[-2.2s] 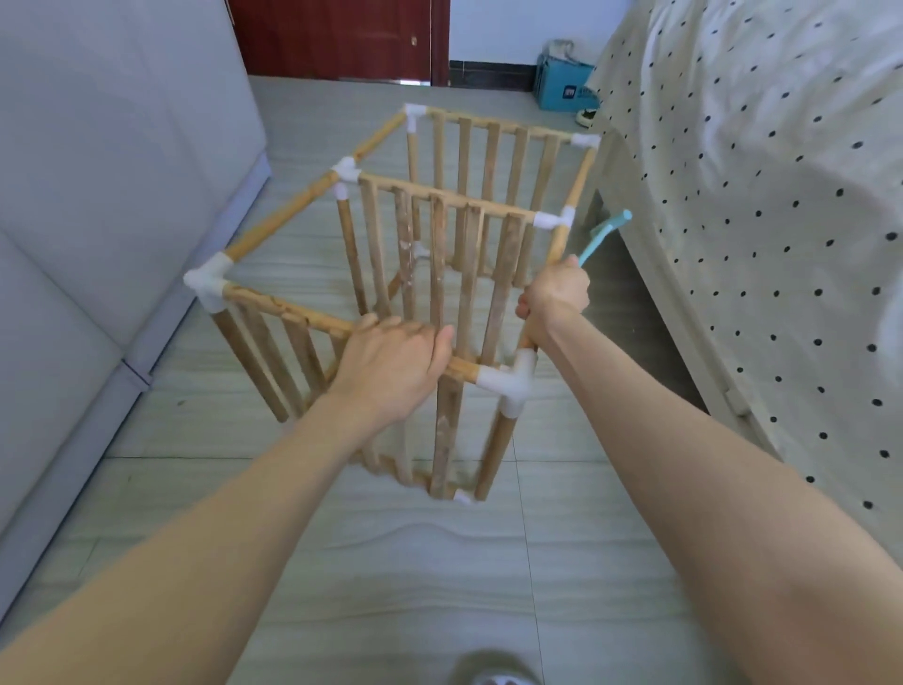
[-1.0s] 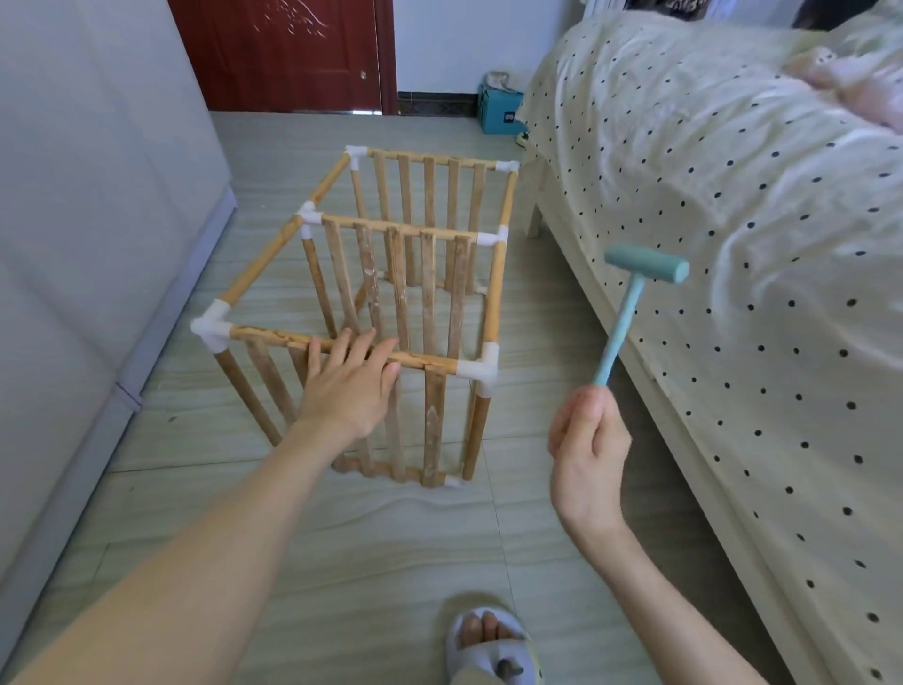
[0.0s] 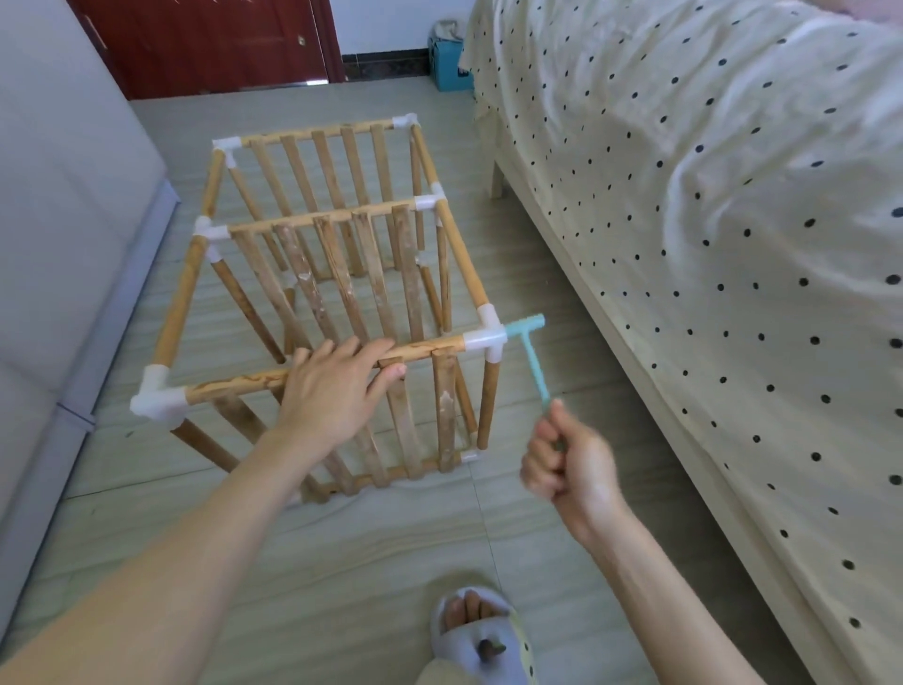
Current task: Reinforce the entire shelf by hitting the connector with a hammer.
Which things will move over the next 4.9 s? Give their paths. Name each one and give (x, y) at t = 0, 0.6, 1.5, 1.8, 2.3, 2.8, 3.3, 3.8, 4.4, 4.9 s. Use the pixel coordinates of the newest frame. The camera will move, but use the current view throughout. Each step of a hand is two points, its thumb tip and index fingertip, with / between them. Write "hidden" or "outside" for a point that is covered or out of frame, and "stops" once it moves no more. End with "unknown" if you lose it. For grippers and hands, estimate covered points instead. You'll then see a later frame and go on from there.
wooden slatted shelf with white connectors: (339, 290) (338, 289) (331, 292) (313, 295) (327, 293) (336, 297) stops
small light-blue hammer: (538, 371) (534, 378) (515, 350) (364, 326) (478, 261) (434, 277) (371, 442) (410, 392) (397, 438) (500, 347)
left hand: (403, 361)/(393, 333) (400, 361)/(391, 338) (350, 357)/(351, 346) (183, 377)/(193, 404) (354, 378)/(374, 342) (295, 377)/(296, 324) (270, 403)/(300, 327) (272, 404)/(297, 325) (269, 406)/(300, 327) (334, 388)/(335, 373)
right hand: (570, 394)/(568, 432) (573, 397)/(578, 427) (517, 383)/(508, 435) (389, 375)/(390, 390) (490, 293)/(493, 293) (470, 348)/(452, 373) (409, 462)/(427, 460) (402, 453)/(431, 463) (425, 477)/(450, 472) (482, 394)/(457, 388)

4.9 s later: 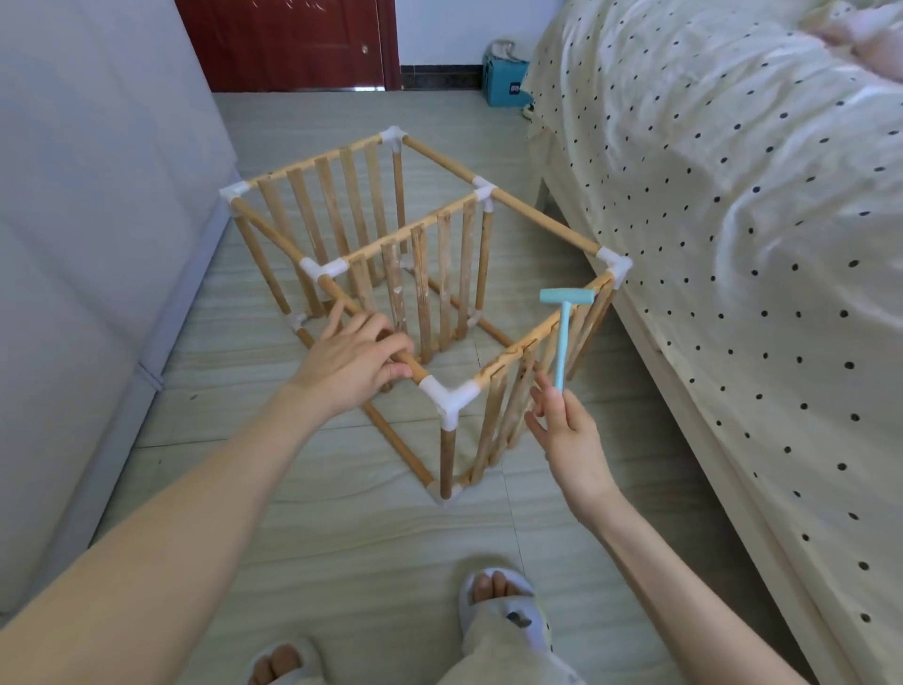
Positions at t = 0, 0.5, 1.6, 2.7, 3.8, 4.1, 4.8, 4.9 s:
wooden slatted shelf with white connectors: (416, 290) (412, 323) (403, 317) (394, 305) (411, 301) (410, 302) (379, 291) (371, 296)
small light-blue hammer: (563, 346) (678, 406) (669, 428) (597, 470) (613, 491) (534, 471) (566, 439) (556, 435)
left hand: (410, 369)/(409, 356) (555, 411)/(504, 390) (521, 371)/(486, 364) (501, 347)/(496, 339) (491, 343)/(479, 332) (491, 345)/(480, 334) (360, 328)/(353, 360) (374, 311)/(371, 351)
right hand: (544, 385)/(519, 379) (673, 444)/(649, 461) (655, 452)/(641, 479) (596, 490)/(578, 509) (568, 494)/(553, 494) (543, 487)/(528, 501) (563, 456)/(551, 470) (556, 452)/(544, 466)

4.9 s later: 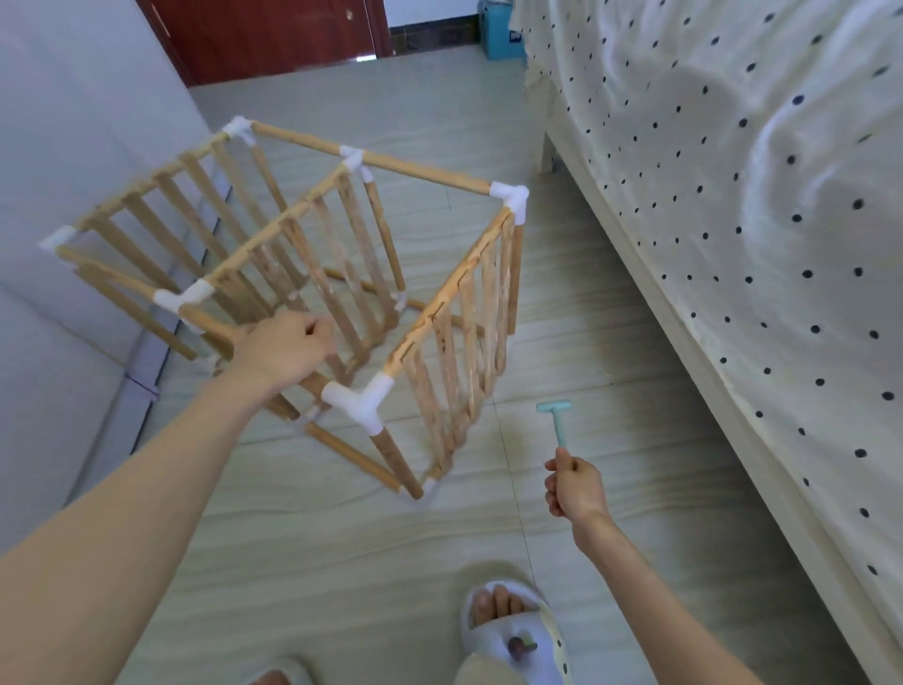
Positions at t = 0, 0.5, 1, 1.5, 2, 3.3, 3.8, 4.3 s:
wooden slatted shelf with white connectors: (325, 290) (322, 308) (323, 326) (324, 319) (324, 316) (307, 329) (294, 329) (294, 329)
small light-blue hammer: (559, 431) (578, 426) (568, 421) (535, 416) (547, 418) (617, 399) outside outside
left hand: (325, 308)/(327, 353) (434, 361)/(429, 350) (489, 344)/(509, 277) (472, 348)/(504, 280) (469, 347)/(504, 280) (472, 364)/(498, 291) (235, 279)/(253, 305) (51, 646)/(66, 655)
right hand: (561, 450)/(546, 468) (580, 445)/(559, 459) (576, 437)/(556, 449) (549, 442)/(532, 450) (559, 443)/(543, 450) (609, 427)/(585, 431) (254, 357)/(271, 373) (100, 568)/(116, 537)

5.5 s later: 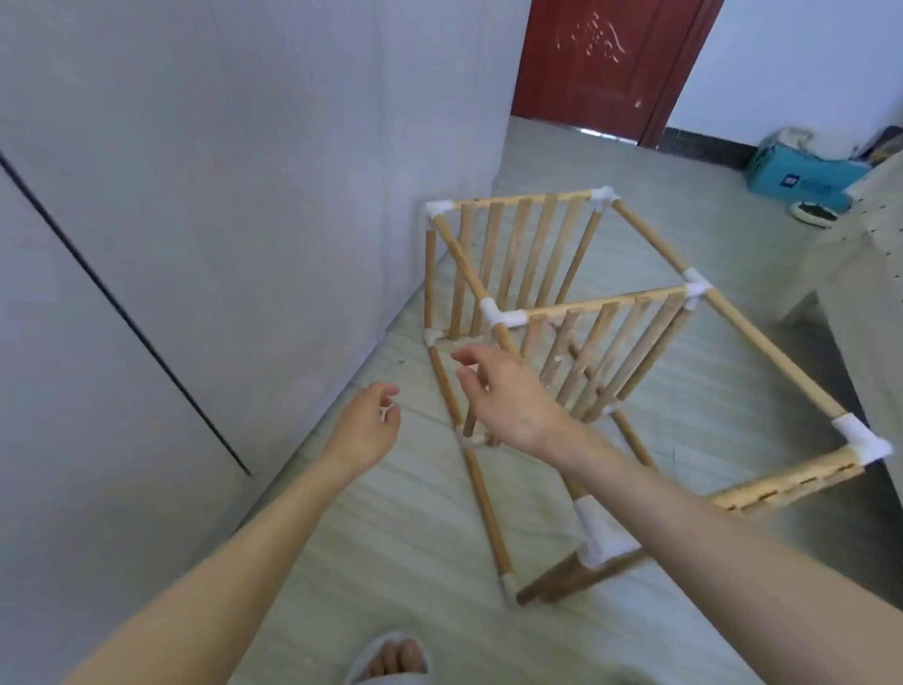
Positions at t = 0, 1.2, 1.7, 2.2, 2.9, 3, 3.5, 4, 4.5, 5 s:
wooden slatted shelf with white connectors: (600, 360) (689, 301) (669, 373) (666, 366) (812, 437) (759, 403) (737, 285) (881, 73) outside outside
left hand: (392, 407)/(393, 393) (609, 214)/(587, 225) (519, 345)/(512, 361) (512, 395)/(511, 395) (654, 145)/(675, 109) (661, 115)/(653, 91) (614, 136)/(601, 154) outside outside outside
right hand: (458, 364)/(450, 351) (663, 330)/(675, 302) (611, 450)/(610, 419) (617, 485)/(594, 446) outside outside outside outside outside outside

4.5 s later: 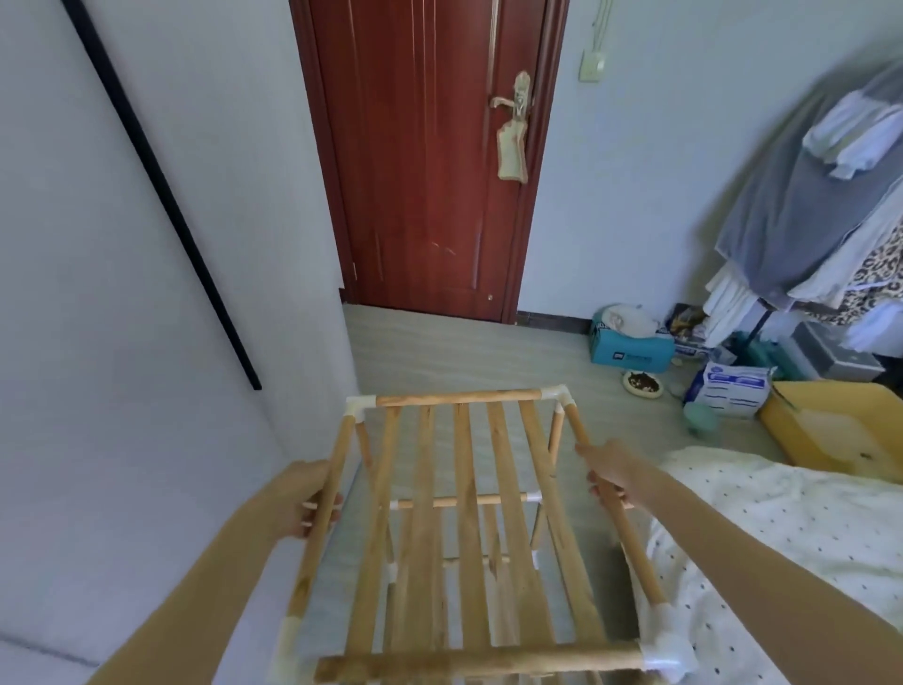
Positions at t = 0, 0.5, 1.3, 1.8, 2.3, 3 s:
wooden slatted shelf with white connectors: (466, 537) (465, 302) (399, 191) (352, 193) (331, 221) (321, 240)
left hand: (338, 472)/(342, 489) (381, 265)/(386, 270) (342, 182)/(348, 185) (308, 200)/(312, 203) (306, 233)/(306, 236) (298, 253)/(298, 257)
right hand: (574, 445)/(582, 462) (540, 255)/(546, 271) (429, 158)/(436, 164) (363, 166)/(367, 172) (335, 203)/(337, 207) (323, 224)/(325, 228)

